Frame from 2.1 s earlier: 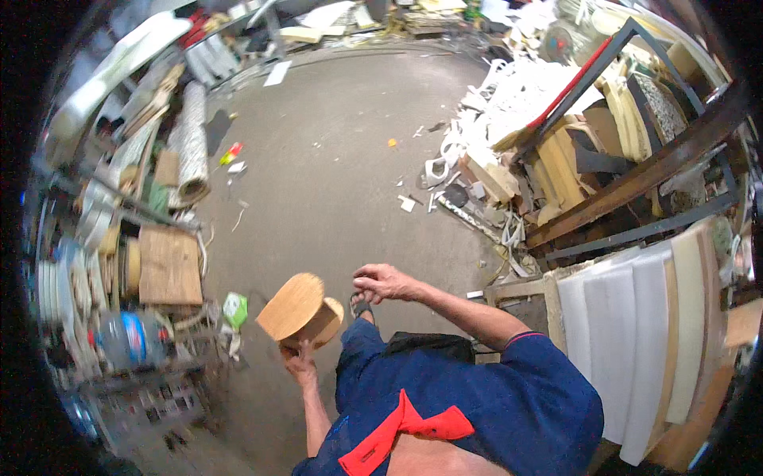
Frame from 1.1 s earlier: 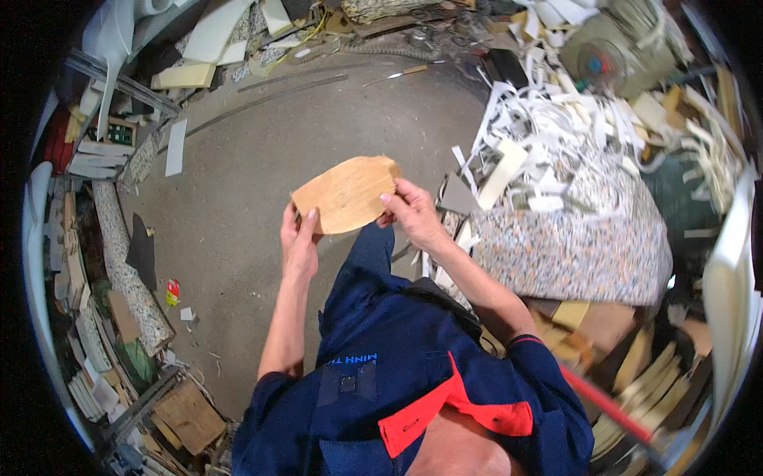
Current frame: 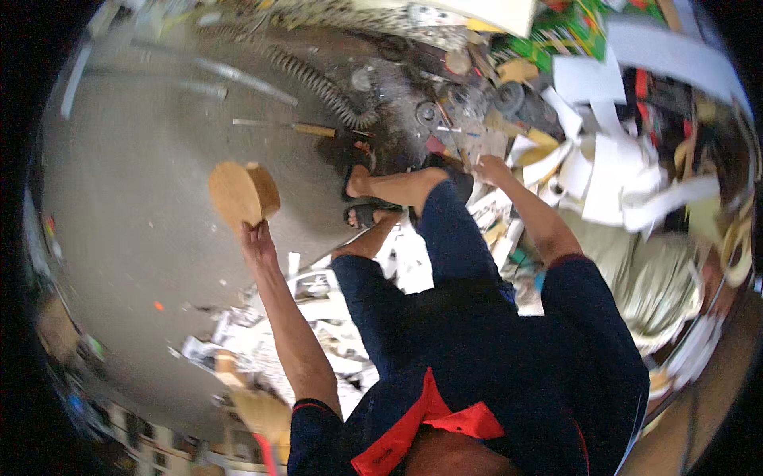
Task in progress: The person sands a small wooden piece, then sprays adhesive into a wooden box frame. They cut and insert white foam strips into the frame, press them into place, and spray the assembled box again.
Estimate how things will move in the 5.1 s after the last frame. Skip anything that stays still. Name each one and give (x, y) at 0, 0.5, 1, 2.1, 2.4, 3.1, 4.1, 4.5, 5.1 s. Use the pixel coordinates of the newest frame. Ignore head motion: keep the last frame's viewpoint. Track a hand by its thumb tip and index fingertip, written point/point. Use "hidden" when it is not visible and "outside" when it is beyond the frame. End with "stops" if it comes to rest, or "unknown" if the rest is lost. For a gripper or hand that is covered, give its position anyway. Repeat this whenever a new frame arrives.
wooden box frame with rounded ends: (243, 195) (280, 186) (298, 196) (294, 198) (305, 201) stops
sanding stick with maroon sandpaper: (442, 151) hidden hidden (295, 201) (286, 155) (289, 168) (295, 184) (295, 185) (282, 172)
left hand: (240, 224)/(245, 217) (289, 202)/(290, 201) (307, 209)/(307, 209) (305, 217)/(309, 217) stops
right hand: (469, 170)/(474, 167) (468, 132)/(470, 126) (457, 120)/(456, 110) (312, 214)/(295, 211) (282, 187)/(271, 180) (286, 189)/(284, 179) (313, 198)/(298, 190) (312, 196)/(297, 190) (297, 187)/(284, 178)

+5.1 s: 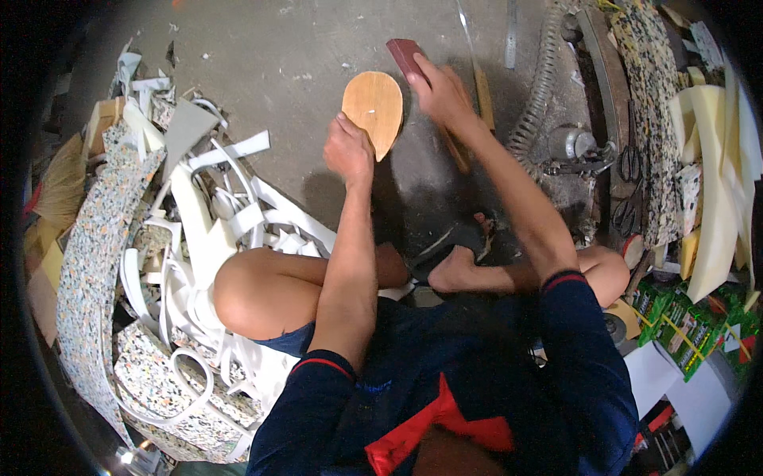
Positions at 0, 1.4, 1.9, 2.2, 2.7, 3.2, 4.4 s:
wooden box frame with rounded ends: (373, 112) (376, 110) (378, 114) (379, 108) (373, 96) (377, 107) (374, 104)
sanding stick with maroon sandpaper: (412, 65) (374, 54) (356, 74) (364, 53) (340, 125) (399, 134) (399, 155)
left hand: (343, 114)/(346, 128) (348, 113)/(352, 128) (347, 115)/(352, 129) (339, 118)/(343, 126) (308, 148)/(329, 140) (313, 129)/(345, 129) (315, 124)/(341, 123)
right hand: (408, 84)/(414, 60) (394, 60)/(388, 51) (374, 72)/(377, 65) (369, 66)/(375, 54) (357, 119)/(346, 106) (410, 159)/(405, 127) (398, 179)/(409, 145)

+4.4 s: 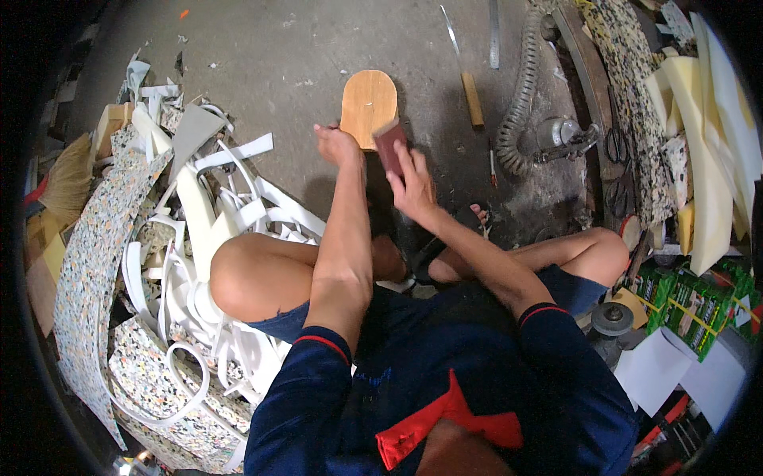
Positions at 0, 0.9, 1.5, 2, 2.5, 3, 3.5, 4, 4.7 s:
wooden box frame with rounded ends: (368, 107) (381, 125) (387, 136) (386, 120) (391, 126) (396, 113) (392, 113) (409, 110) (389, 116)
sanding stick with maroon sandpaper: (392, 149) (471, 159) (477, 153) (400, 98) (387, 81) (426, 56) (411, 75) (449, 83) (460, 103)
left hand: (314, 125)/(338, 126) (299, 146)/(289, 149) (425, 157)/(415, 139) (381, 127)/(378, 127) (380, 124)/(378, 125) (377, 118)/(376, 119) (375, 118)/(376, 120) (387, 103)/(391, 125) (369, 105)/(371, 112)
right hand: (392, 172)/(401, 138) (441, 144)/(452, 126) (478, 149)/(493, 132) (403, 125)/(408, 98) (400, 104)/(396, 84) (426, 62)/(426, 56) (420, 88)/(423, 72) (446, 102)/(455, 85) (455, 123)/(470, 102)

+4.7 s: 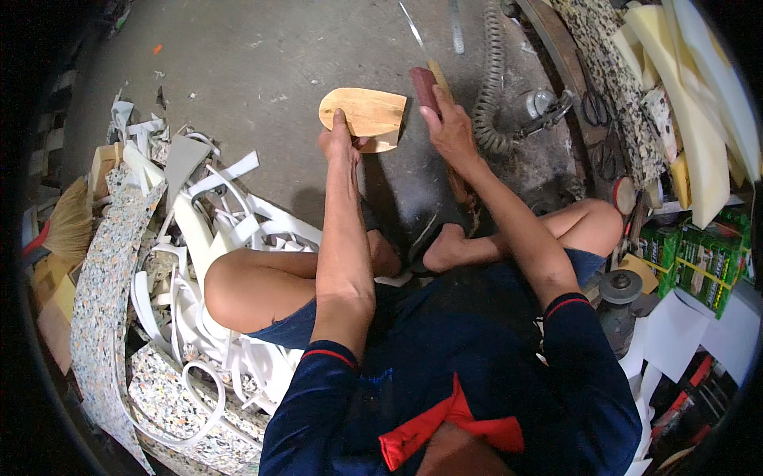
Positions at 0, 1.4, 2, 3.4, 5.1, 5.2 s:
wooden box frame with rounded ends: (362, 117) (362, 121) (329, 135) (363, 213) (329, 135) (325, 138)
sanding stick with maroon sandpaper: (426, 92) (447, 141) (460, 146) hidden hidden hidden
broad speckled foam sheet: (181, 407) (181, 407) (181, 407) (181, 407) outside outside
thin looped white foam strip: (203, 395) (203, 395) (203, 395) (203, 395) outside outside
left hand: (340, 110)/(344, 116) (353, 126)/(352, 122) (285, 154)/(296, 141) (264, 195)/(293, 153) outside outside
right hand: (424, 113)/(435, 89) (443, 159)/(451, 136) (457, 155)/(464, 141) (323, 150)/(308, 129) (342, 151)/(344, 139) (338, 152)/(340, 140)

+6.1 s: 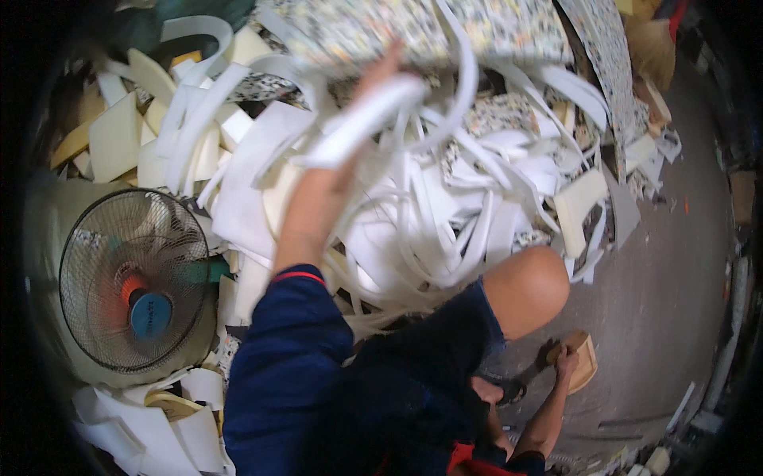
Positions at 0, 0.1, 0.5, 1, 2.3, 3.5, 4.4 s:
wooden box frame with rounded ends: (577, 361) (568, 354) (574, 357) (574, 364) (567, 343) stops
speckled foam strip: (265, 87) (265, 87) (265, 87) (254, 95) (307, 58) (677, 264) (599, 341)
broad speckled foam sheet: (423, 30) (410, 32) (439, 16) stops
wide white foam strip: (256, 161) (256, 161) (256, 161) (256, 161) (273, 176) (304, 282) (589, 265)
left hand: (396, 43)/(402, 51) (387, 79)/(402, 101) (469, 160)/(456, 138) (236, 83)/(228, 82) (370, 116)/(387, 74) (444, 164)/(450, 113) (614, 324)/(617, 307)
right hand: (563, 345)/(566, 346) (557, 339)/(558, 340) (556, 358)/(560, 360) (551, 366)/(555, 367) (546, 146)/(554, 123) (702, 317)/(695, 308) (556, 373)/(549, 375)

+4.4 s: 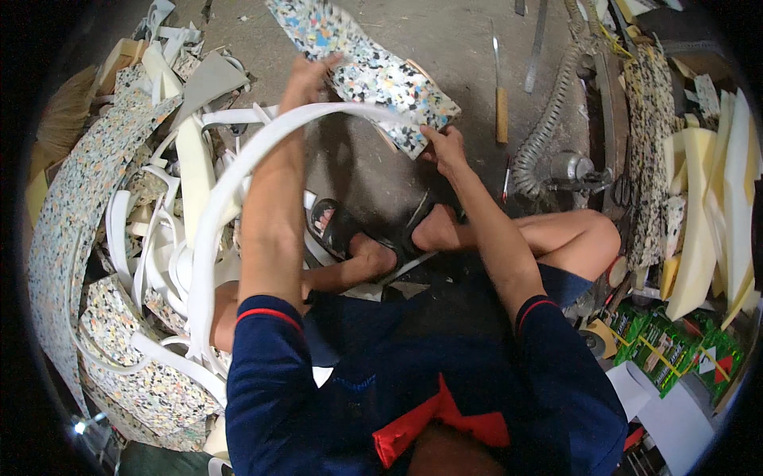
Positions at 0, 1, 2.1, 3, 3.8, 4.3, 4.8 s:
wooden box frame with rounded ends: (411, 69) hidden (350, 106) (385, 131) (377, 134) (365, 74) (371, 69)
speckled foam strip: (367, 71) (361, 72) (489, 90) stops
wide white foam strip: (244, 161) (232, 191) stops
metal spray gun with coiled hose: (575, 173) (575, 173) (575, 173) (575, 173) (575, 173) (578, 170) (532, 186)
left hand: (339, 52)/(321, 46) (340, 76)/(327, 76) (341, 169)/(356, 160) (340, 142)/(351, 134) (328, 142)/(342, 143) (271, 107)/(302, 97) (280, 109)/(310, 96)
right hand: (422, 125)/(430, 126) (410, 130)/(416, 131) (405, 141)/(414, 129) (459, 139)/(460, 136) (520, 154)/(531, 165) (591, 171)/(601, 177) (545, 212)/(535, 200)

